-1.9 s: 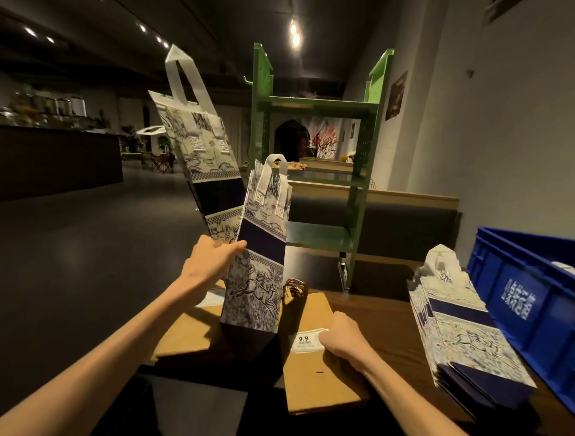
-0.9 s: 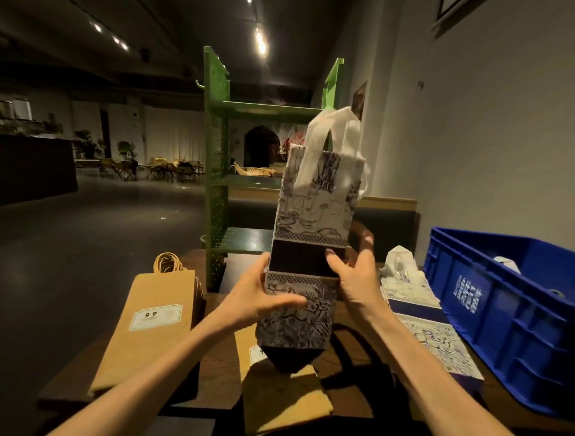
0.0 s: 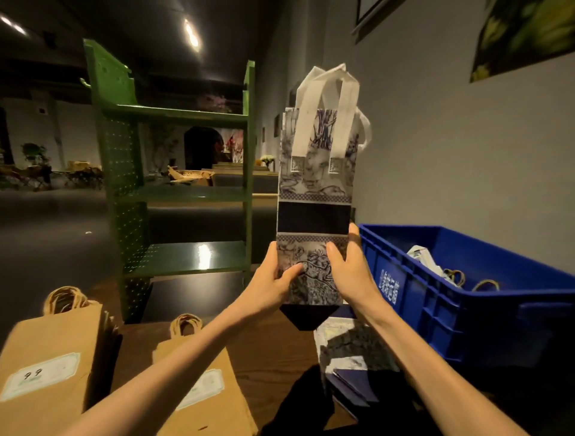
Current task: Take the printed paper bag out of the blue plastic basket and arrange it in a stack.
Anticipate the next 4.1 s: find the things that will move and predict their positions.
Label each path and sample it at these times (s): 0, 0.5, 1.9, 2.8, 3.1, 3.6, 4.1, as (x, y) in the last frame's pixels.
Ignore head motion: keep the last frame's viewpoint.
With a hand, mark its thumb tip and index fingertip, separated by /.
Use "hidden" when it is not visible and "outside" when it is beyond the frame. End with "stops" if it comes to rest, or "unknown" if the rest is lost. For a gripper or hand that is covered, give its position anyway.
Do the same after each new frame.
white and navy printed bags: (314, 218) (349, 325) (363, 295) stops
left hand: (302, 265)/(297, 242) (355, 345)/(339, 352) (426, 235)/(430, 229) (428, 250)/(430, 249) stops
right hand: (329, 241)/(344, 218) (363, 330)/(371, 334) (439, 251)/(448, 252) (437, 278)/(453, 273) (440, 277)/(455, 270) (459, 263)/(464, 260) (438, 281)/(456, 285)

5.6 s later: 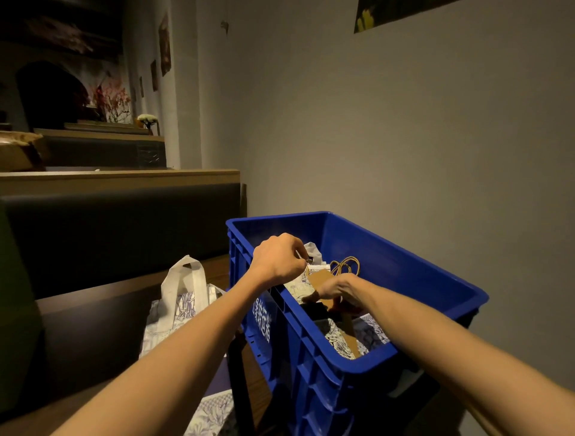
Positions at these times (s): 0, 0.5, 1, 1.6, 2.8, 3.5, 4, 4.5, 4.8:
white and navy printed bag: (316, 310) (319, 302) (365, 212) hidden hidden hidden hidden hidden hidden
bunch of labelled brown bags: hidden (326, 261) (310, 216) (168, 61) hidden hidden hidden hidden hidden
left hand: (304, 260)/(309, 258) (303, 260)/(309, 258) (279, 235)/(288, 229) (207, 105)/(215, 117) unknown
right hand: (312, 296)/(319, 306) (315, 290)/(318, 298) (356, 205)/(358, 190) (319, 117)/(317, 119) (219, 347)/(232, 326) (196, 383)/(218, 353) outside outside/(56, 329) outside/(14, 366)

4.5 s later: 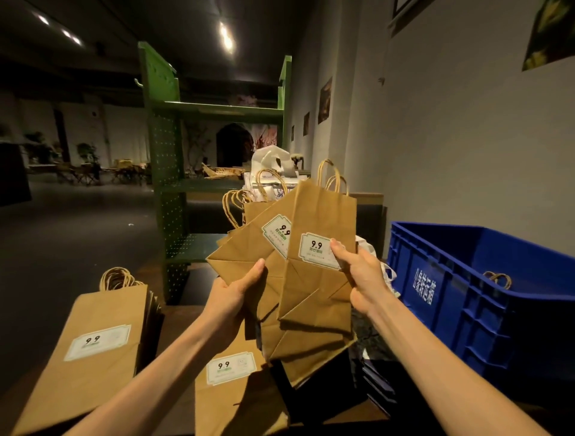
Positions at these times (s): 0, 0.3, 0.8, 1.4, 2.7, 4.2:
bunch of labelled brown bags: (307, 265) (307, 270) (304, 270) (284, 280) (288, 265) (222, 422)
pair of brown paper bags: hidden (229, 250) (213, 254) (219, 261) (194, 298) (175, 300)
bunch of navy printed bags: (270, 182) (266, 198) (254, 193) (237, 187) (196, 194) (165, 192)
single brown paper bag: hidden hidden hidden hidden (142, 202) (91, 199)
left hand: (264, 264)/(264, 261) (280, 279)/(277, 273) (261, 286)/(257, 274) (254, 267)/(252, 267) (177, 246)/(186, 259) (146, 236)/(151, 251)
right hand: (329, 241)/(339, 243) (328, 248)/(329, 251) (347, 235)/(347, 239) (294, 251)/(302, 246) (302, 251)/(316, 232) (190, 296)/(219, 272)

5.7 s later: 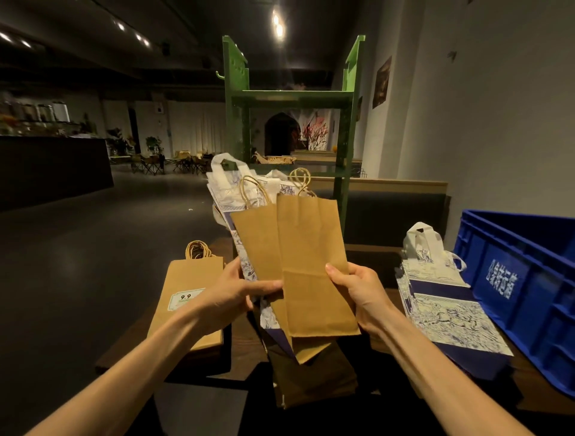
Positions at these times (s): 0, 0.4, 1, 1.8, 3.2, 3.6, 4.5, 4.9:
pair of brown paper bags: (304, 268) (307, 258) (313, 249) (285, 218) (296, 258) (304, 297) (304, 349) (304, 349)
bunch of navy printed bags: (244, 238) (232, 214) (232, 202) (227, 179) (233, 230) (220, 218) (307, 208) (383, 213)
single brown paper bag: hidden (201, 200) (193, 195) (199, 179) hidden hidden (237, 186) (317, 207)
left hand: (281, 289)/(277, 261) (272, 270)/(264, 245) (274, 263)/(261, 243) (281, 251)/(275, 251) (266, 276)/(263, 253) (234, 269)/(224, 242) (276, 250)/(281, 239) (332, 256)/(333, 251)
right hand: (326, 265)/(321, 268) (332, 266)/(327, 271) (334, 258)/(341, 248) (296, 248)/(288, 224) (314, 272)/(318, 257) (325, 310)/(321, 290) (331, 242)/(332, 239) (391, 234)/(388, 223)

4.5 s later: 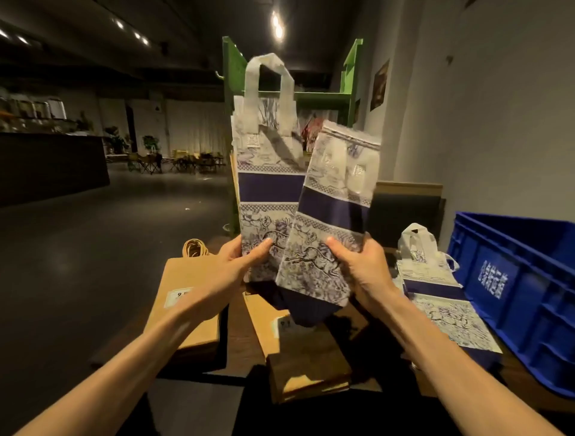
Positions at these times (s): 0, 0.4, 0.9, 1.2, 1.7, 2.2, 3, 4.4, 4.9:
bunch of navy printed bags: (304, 207) (372, 214) (435, 221) (453, 208) (430, 235) (442, 222) (458, 219) (433, 302) (433, 302)
single brown paper bag: (234, 184) (307, 208) (330, 252) (299, 263) (324, 263) hidden hidden (374, 248) (362, 255)
left hand: (272, 247)/(277, 236) (327, 253)/(328, 249) (311, 248)/(316, 236) (284, 255)/(289, 244) (318, 256)/(316, 229) (421, 197)/(434, 209) (442, 197)/(447, 213) (387, 259)/(383, 214) (329, 233)/(317, 228)
right hand: (327, 240)/(327, 238) (385, 233)/(382, 223) (446, 232)/(437, 220) (454, 221)/(444, 207) (445, 243)/(441, 230) (464, 241)/(471, 220) (492, 231)/(512, 210) (418, 253)/(425, 248) (384, 235)/(381, 233)

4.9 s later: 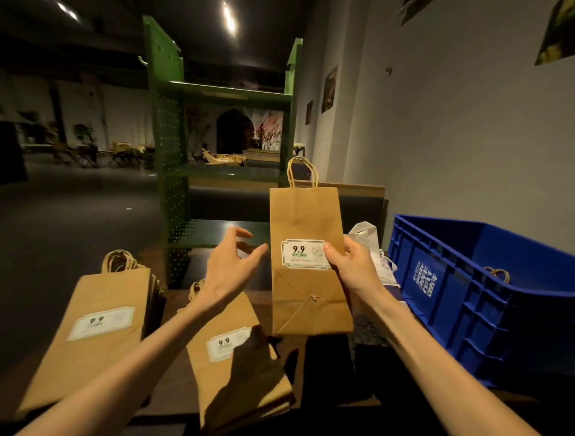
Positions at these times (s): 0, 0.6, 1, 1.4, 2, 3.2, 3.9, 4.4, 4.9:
single brown paper bag: (308, 261) (238, 348) (249, 346) (241, 340) (241, 340) hidden hidden hidden hidden
bunch of plain brown bags: hidden hidden hidden hidden (508, 270) (466, 309) (493, 267) (510, 174) (483, 146)
left hand: (267, 244)/(256, 238) (209, 334)/(211, 327) (241, 324)/(228, 309) (287, 266)/(286, 249) (411, 228)/(419, 220) (460, 237)/(466, 237) (449, 225)/(458, 225) (467, 180)/(437, 181) (423, 172)/(419, 166)
right hand: (324, 244)/(322, 242) (238, 333)/(255, 324) (258, 325)/(260, 325) (299, 261)/(303, 251) (454, 219)/(452, 215) (469, 295)/(499, 307) (500, 250)/(508, 244) (528, 162)/(547, 148) (504, 138)/(515, 122)

